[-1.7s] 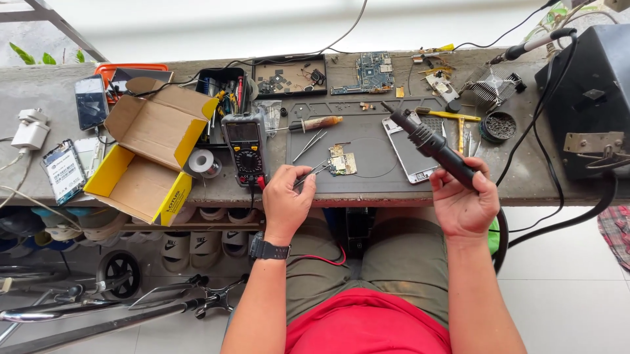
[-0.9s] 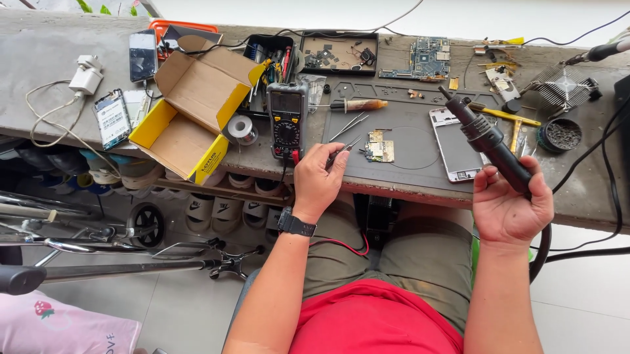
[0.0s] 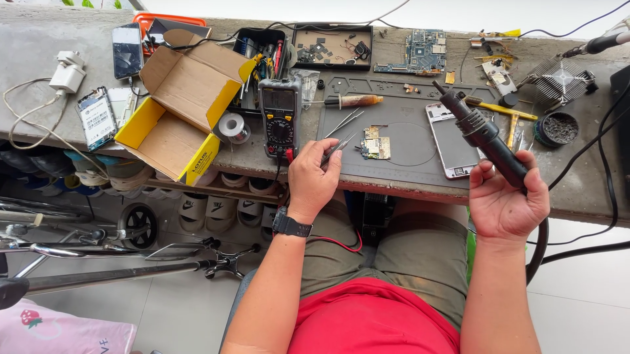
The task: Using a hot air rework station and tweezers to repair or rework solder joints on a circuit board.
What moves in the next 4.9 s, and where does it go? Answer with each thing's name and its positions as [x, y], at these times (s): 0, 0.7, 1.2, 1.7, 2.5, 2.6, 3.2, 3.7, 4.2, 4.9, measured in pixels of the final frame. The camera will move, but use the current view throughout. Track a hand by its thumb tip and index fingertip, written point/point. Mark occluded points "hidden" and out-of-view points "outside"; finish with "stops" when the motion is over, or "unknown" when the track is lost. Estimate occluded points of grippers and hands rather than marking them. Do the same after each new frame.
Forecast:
black hot air gun handpiece: [484, 136] [482, 136] [480, 138] [476, 136] [421, 98] [414, 97] [419, 99] [418, 103] [419, 101] [419, 92]
metal tweezers with wide grip: [336, 148] [338, 148] [338, 148] [344, 143] [340, 128] [339, 129] [337, 132] [341, 132] stops
left hand: [337, 153]/[337, 143] [337, 153]/[338, 143] [338, 151]/[339, 143] [341, 150]/[341, 136] [339, 137]/[341, 128] [337, 138]/[340, 130] [338, 143]/[337, 132] [339, 139]/[341, 130] [341, 139]/[343, 132] [344, 136]/[344, 129]
right hand: [531, 172]/[524, 156] [528, 173]/[520, 156] [528, 172]/[520, 154] [529, 172]/[518, 153] [459, 139]/[456, 118] [452, 139]/[451, 118] [457, 141]/[452, 117] [462, 142]/[454, 118] [464, 139]/[454, 115] [460, 133]/[452, 111]

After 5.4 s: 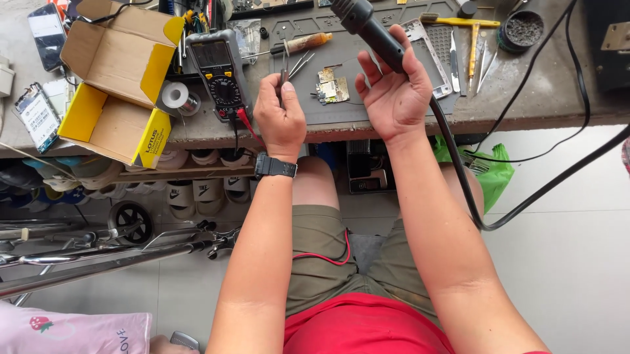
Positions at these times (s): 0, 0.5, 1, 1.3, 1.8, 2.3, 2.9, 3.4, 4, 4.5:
black hot air gun handpiece: [362, 22] [362, 15] [361, 22] [354, 25] [352, 25] [356, 29] [356, 30] outside [430, 9] [374, 2]
right hand: [405, 50]/[395, 30] [406, 50]/[396, 29] [411, 54]/[398, 31] [407, 54]/[393, 31] [408, 57]/[393, 35] [410, 59]/[394, 38] [408, 63]/[397, 42] [490, 0]/outside outside outside

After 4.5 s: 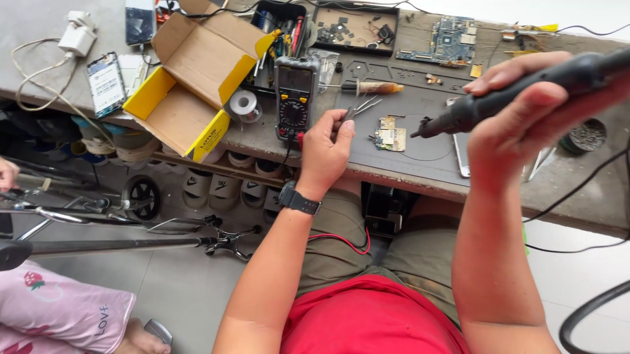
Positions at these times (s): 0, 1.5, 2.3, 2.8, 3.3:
black hot air gun handpiece: [492, 102] [440, 84] [449, 95] [442, 94] [426, 96]
right hand: [557, 89]/[588, 53] [466, 67]/[498, 23] [473, 80]/[504, 36] [462, 79]/[492, 37] [441, 82]/[468, 39]

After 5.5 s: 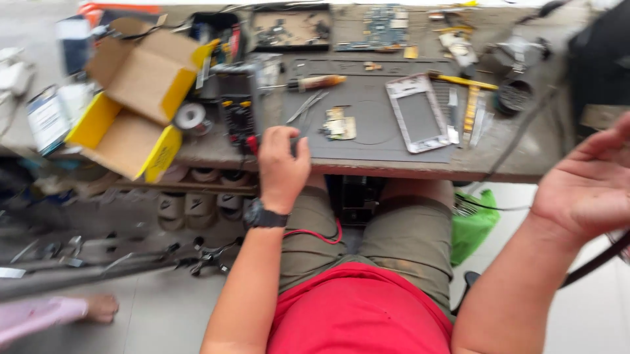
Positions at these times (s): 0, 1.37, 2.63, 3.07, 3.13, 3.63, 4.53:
black hot air gun handpiece: hidden hidden hidden hidden hidden [443, 90] [340, 65]
metal tweezers with wide grip: [296, 138] [305, 137] [309, 132] [309, 130] [307, 128] [302, 133] [299, 117]
left hand: [300, 141]/[297, 136] [99, 281]/[107, 284] [307, 145]/[300, 135] [305, 142]/[300, 140] [302, 141]/[299, 140] [302, 135]/[302, 133] [308, 122]/[300, 111]

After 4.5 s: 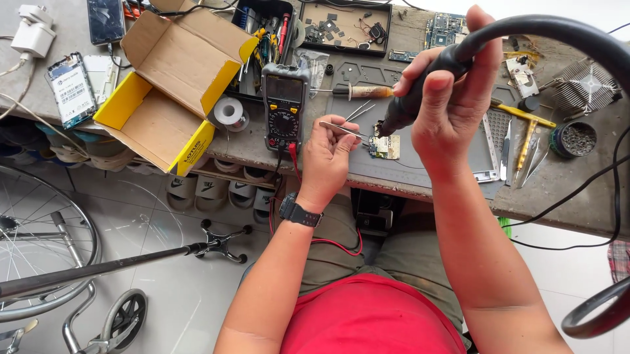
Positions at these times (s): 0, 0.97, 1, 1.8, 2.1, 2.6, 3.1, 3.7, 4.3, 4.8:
black hot air gun handpiece: [417, 96] [413, 111] [414, 111] [409, 97] [406, 105] [419, 102] [408, 96] [400, 105] stops
left hand: [351, 136]/[345, 123] [353, 140]/[355, 132] [353, 141]/[355, 132] [353, 142]/[351, 133] [353, 142]/[353, 135] [355, 143]/[353, 136] [352, 143]/[352, 136] [350, 142]/[350, 137] [349, 141]/[346, 133] [350, 141]/[346, 134]
right hand: [440, 76]/[474, 17] [440, 92]/[472, 36] [443, 91]/[474, 36] [437, 67]/[469, 18] [433, 80]/[459, 29] [448, 68]/[475, 20] [429, 65]/[456, 12] [423, 77]/[447, 25] [415, 82]/[438, 28] [419, 80]/[443, 28]

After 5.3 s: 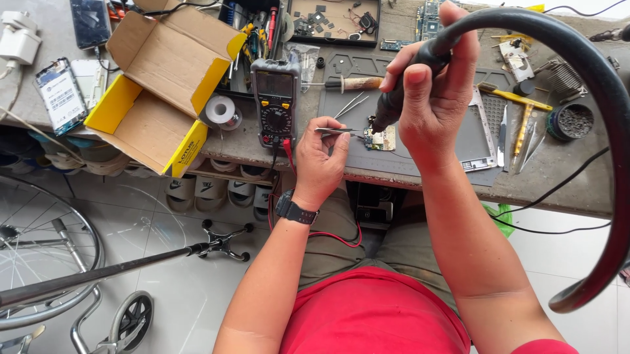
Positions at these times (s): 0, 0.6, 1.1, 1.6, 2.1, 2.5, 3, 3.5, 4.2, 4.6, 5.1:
black hot air gun handpiece: [394, 97] [405, 99] [403, 101] [406, 103] [419, 101] [408, 89] [395, 93] [404, 92] [403, 95] [406, 97] [410, 98]
metal tweezers with wide grip: [337, 131] [334, 136] [337, 144] [340, 142] [347, 144] [347, 147] [347, 148] [343, 145] [342, 146] [343, 151] [347, 151]
left hand: [344, 134]/[340, 127] [345, 138]/[340, 132] [337, 150]/[334, 139] [342, 146]/[342, 137] [347, 147]/[347, 143] [346, 150]/[345, 150] [346, 150]/[345, 151] [343, 148]/[342, 149] [342, 148]/[341, 152] [342, 151]/[342, 152] [346, 151]/[346, 153]
right hand: [419, 68]/[446, 11] [432, 70]/[465, 13] [426, 73]/[453, 16] [426, 81]/[451, 25] [440, 72]/[467, 18] [426, 55]/[453, 5] [411, 65]/[436, 11] [426, 66]/[452, 11] [424, 67]/[450, 14] [430, 68]/[457, 15] [434, 70]/[462, 16]

